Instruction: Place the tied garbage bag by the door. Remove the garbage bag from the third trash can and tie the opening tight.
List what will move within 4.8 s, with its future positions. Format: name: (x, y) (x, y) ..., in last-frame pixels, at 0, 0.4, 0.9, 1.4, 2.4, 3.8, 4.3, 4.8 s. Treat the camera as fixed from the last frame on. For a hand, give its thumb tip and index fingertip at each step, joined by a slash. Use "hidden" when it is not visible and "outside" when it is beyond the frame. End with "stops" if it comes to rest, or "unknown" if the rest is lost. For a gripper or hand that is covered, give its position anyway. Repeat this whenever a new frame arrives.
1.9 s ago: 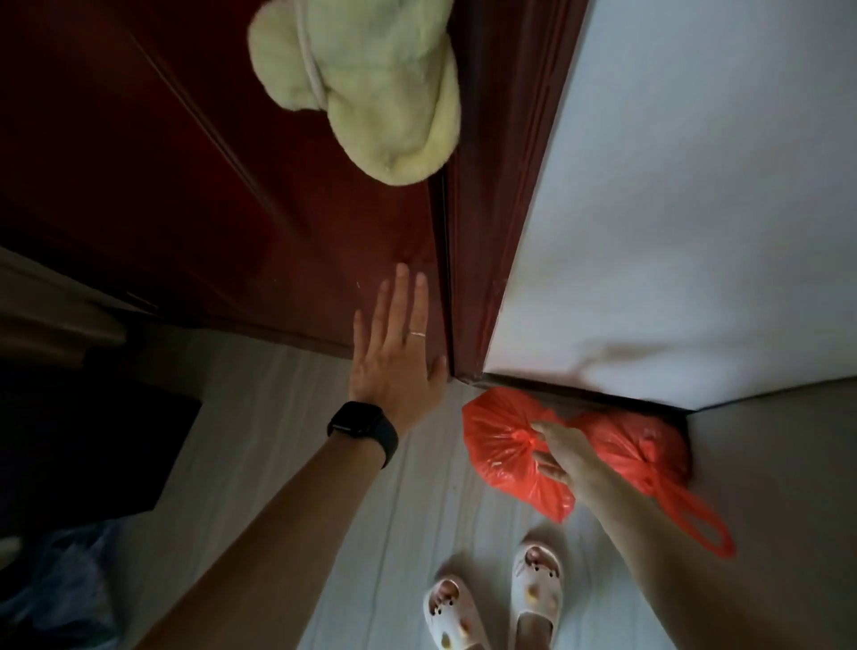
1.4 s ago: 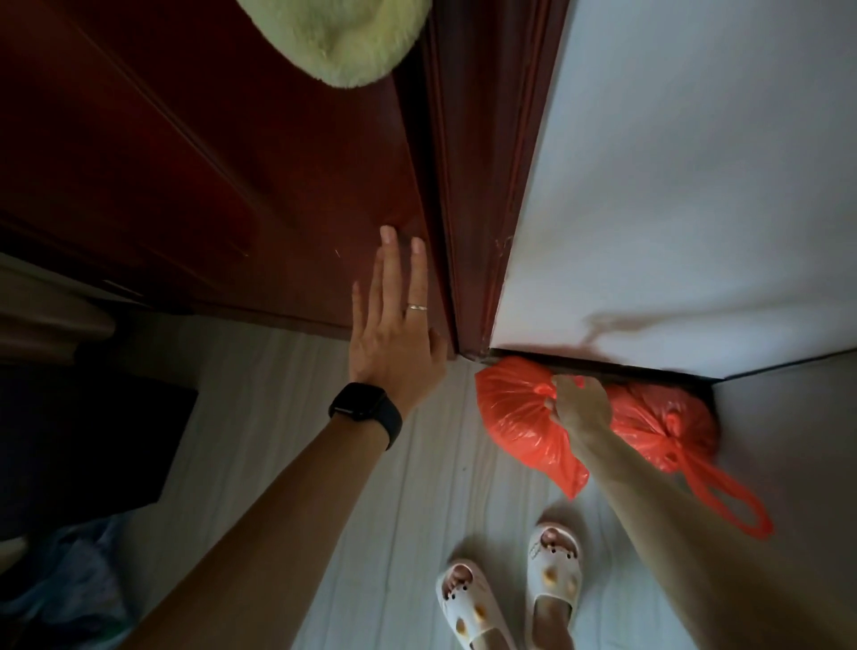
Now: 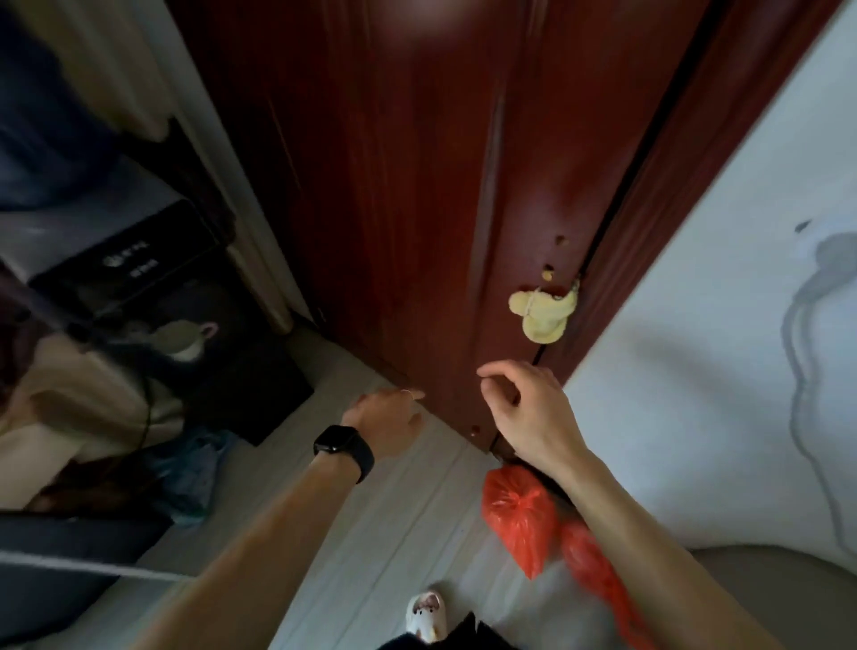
left hand: (418, 411)/(425, 390) outside/(109, 592) unknown
right hand: (486, 385)/(478, 377) (215, 516)/(198, 505) unknown

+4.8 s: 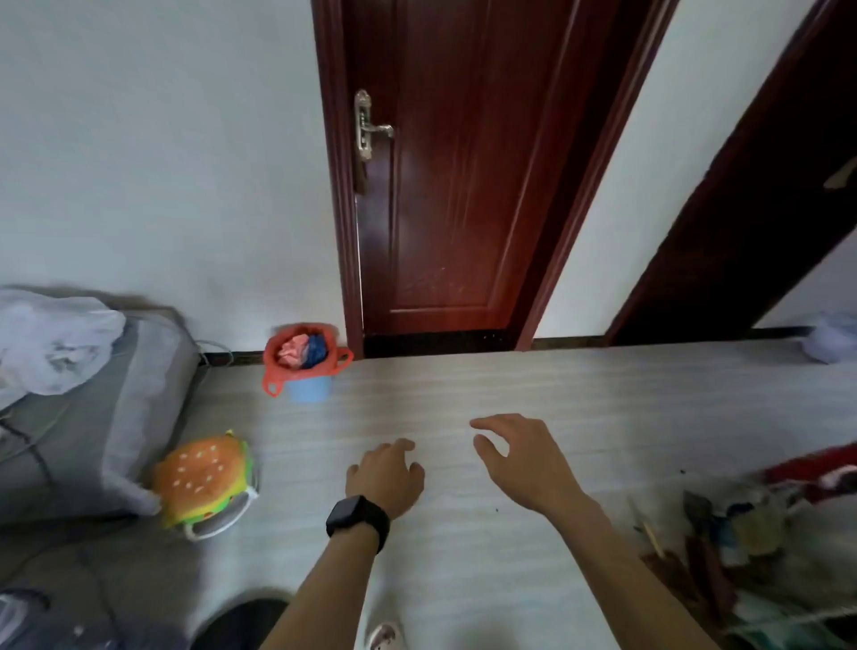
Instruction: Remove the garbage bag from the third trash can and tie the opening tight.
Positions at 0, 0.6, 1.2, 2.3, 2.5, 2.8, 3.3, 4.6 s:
red plastic garbage bag: (303, 355) (303, 355) (303, 355) (303, 358) (304, 361) (315, 358) (316, 343) (311, 350)
left hand: (416, 461)/(415, 441) (307, 315)/(304, 312) (271, 263)/(273, 269) (322, 330)/(330, 324) (336, 332)/(334, 328) (348, 334)/(346, 332) (320, 328)/(324, 321) (274, 350)/(274, 351)
right hand: (478, 435)/(469, 422) (376, 286)/(372, 289) (337, 244)/(336, 247) (324, 345)/(347, 358) (330, 349)/(347, 356) (350, 340)/(351, 343) (333, 311)/(334, 315) (292, 368)/(297, 366)

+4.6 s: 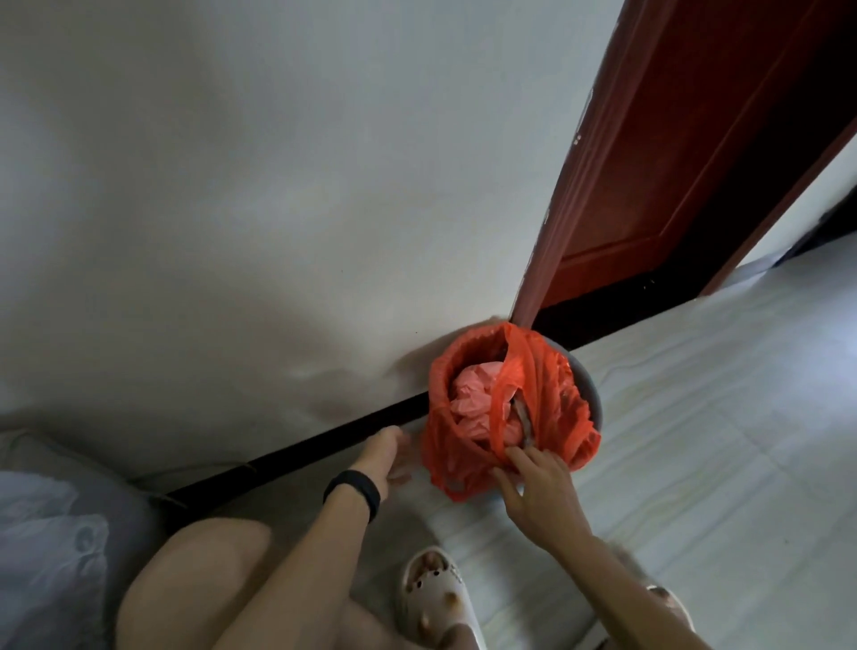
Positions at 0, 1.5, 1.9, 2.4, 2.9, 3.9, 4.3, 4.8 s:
red plastic garbage bag: (506, 406) (538, 388) (558, 352) (816, 231) outside (752, 557) (745, 558) (729, 571)
left hand: (404, 435)/(411, 440) (507, 271)/(506, 286) (441, 421)/(415, 408) (540, 275)/(520, 259) outside (790, 489)/(768, 476) (713, 455)/(722, 482) (718, 475)/(721, 497)
right hand: (497, 477)/(504, 464) (518, 315)/(520, 328) (580, 202)/(571, 215) outside outside (842, 565)/(811, 558) (846, 536)/(821, 539) (817, 590)/(799, 572)

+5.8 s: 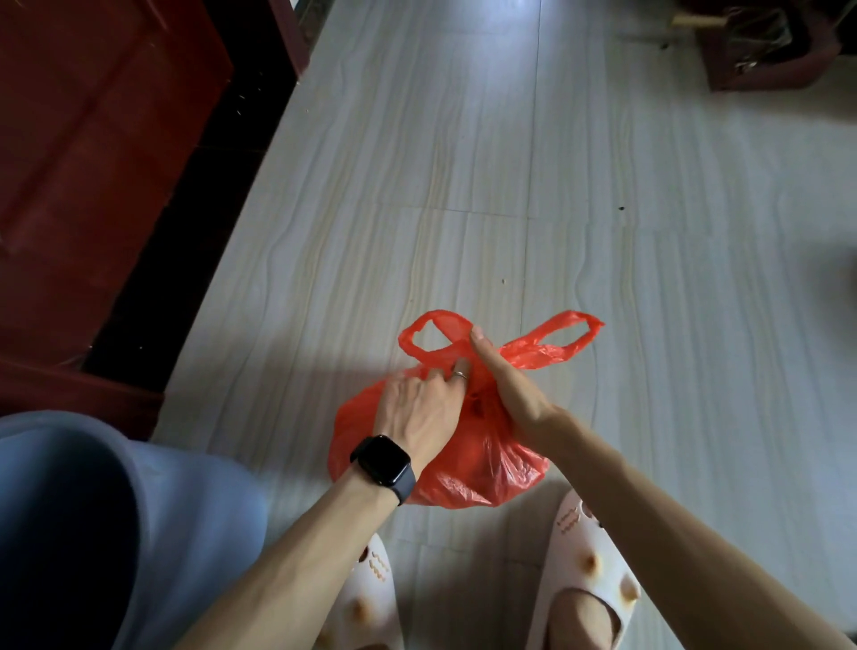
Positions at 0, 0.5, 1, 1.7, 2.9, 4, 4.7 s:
red plastic garbage bag: (455, 440) (452, 455) (453, 454) (459, 449) (435, 487) (434, 433) (443, 457)
left hand: (442, 386)/(451, 374) (474, 397)/(461, 418) (445, 355)/(431, 396) (434, 321)/(417, 307) (356, 400)/(339, 389) (415, 363)/(408, 362) (457, 373)/(458, 359)
right hand: (470, 328)/(440, 371) (510, 339)/(469, 372) (482, 395)/(472, 388) (465, 361)/(450, 368) (539, 389)/(545, 394) (445, 357)/(441, 377) (470, 346)/(470, 366)

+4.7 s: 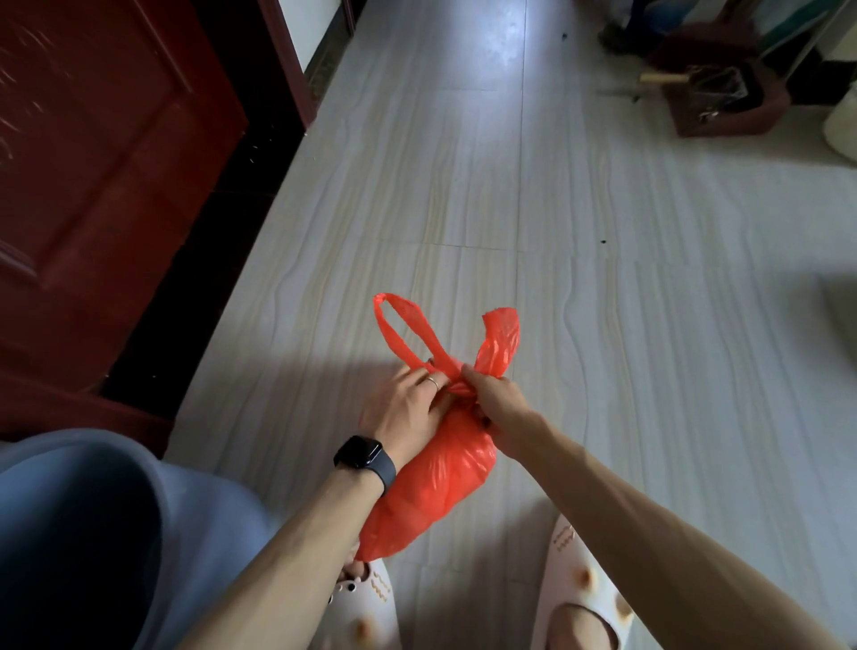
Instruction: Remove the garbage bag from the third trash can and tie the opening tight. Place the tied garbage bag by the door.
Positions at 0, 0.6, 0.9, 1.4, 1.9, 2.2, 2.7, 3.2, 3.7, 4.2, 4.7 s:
red plastic garbage bag: (439, 472) (438, 479) (444, 479) (447, 467) (439, 468) (437, 488) (452, 492) (449, 508) (562, 534) (505, 356) (631, 27)
left hand: (451, 391)/(452, 379) (443, 411)/(448, 407) (448, 415)/(447, 409) (448, 387)/(449, 392) (391, 420)/(389, 417) (382, 438)/(377, 436) (462, 483)/(455, 412) (454, 485)/(442, 413) (416, 411)/(408, 349) (441, 229)/(443, 217) (525, 94)/(526, 113)
right hand: (463, 367)/(463, 385) (455, 420)/(447, 409) (454, 416)/(466, 394) (450, 385)/(456, 381) (493, 407)/(495, 419) (503, 428)/(510, 445) (518, 406)/(487, 394) (496, 393)/(499, 397) (512, 351)/(515, 320) (540, 200)/(534, 181) outside

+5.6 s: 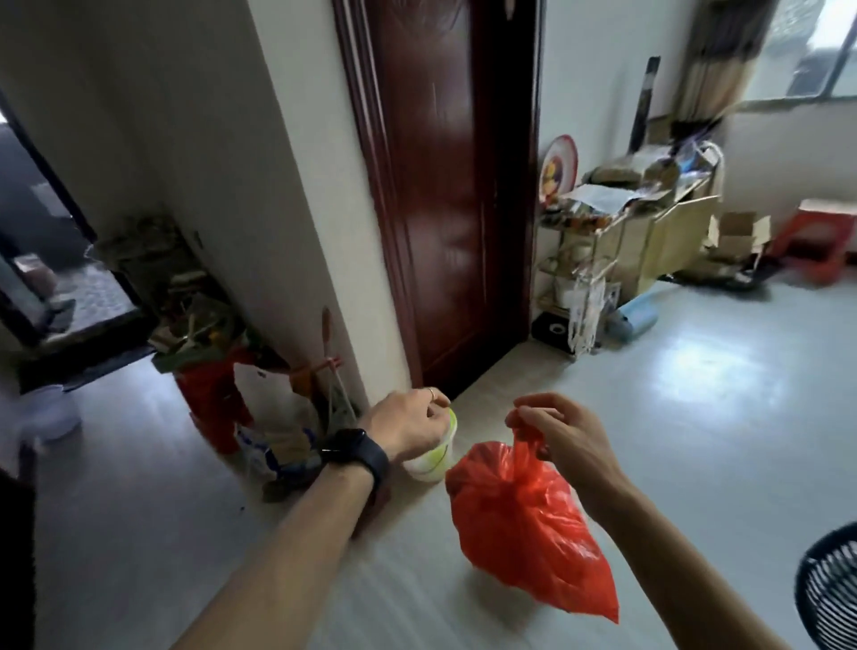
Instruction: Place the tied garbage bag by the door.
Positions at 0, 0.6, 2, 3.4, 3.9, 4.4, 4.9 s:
red plastic garbage bag: (526, 528) (641, 374) outside outside outside outside outside
left hand: (447, 411)/(453, 406) (584, 315)/(588, 314) outside outside outside outside outside
right hand: (522, 413)/(513, 408) (686, 302)/(685, 295) outside outside outside outside outside

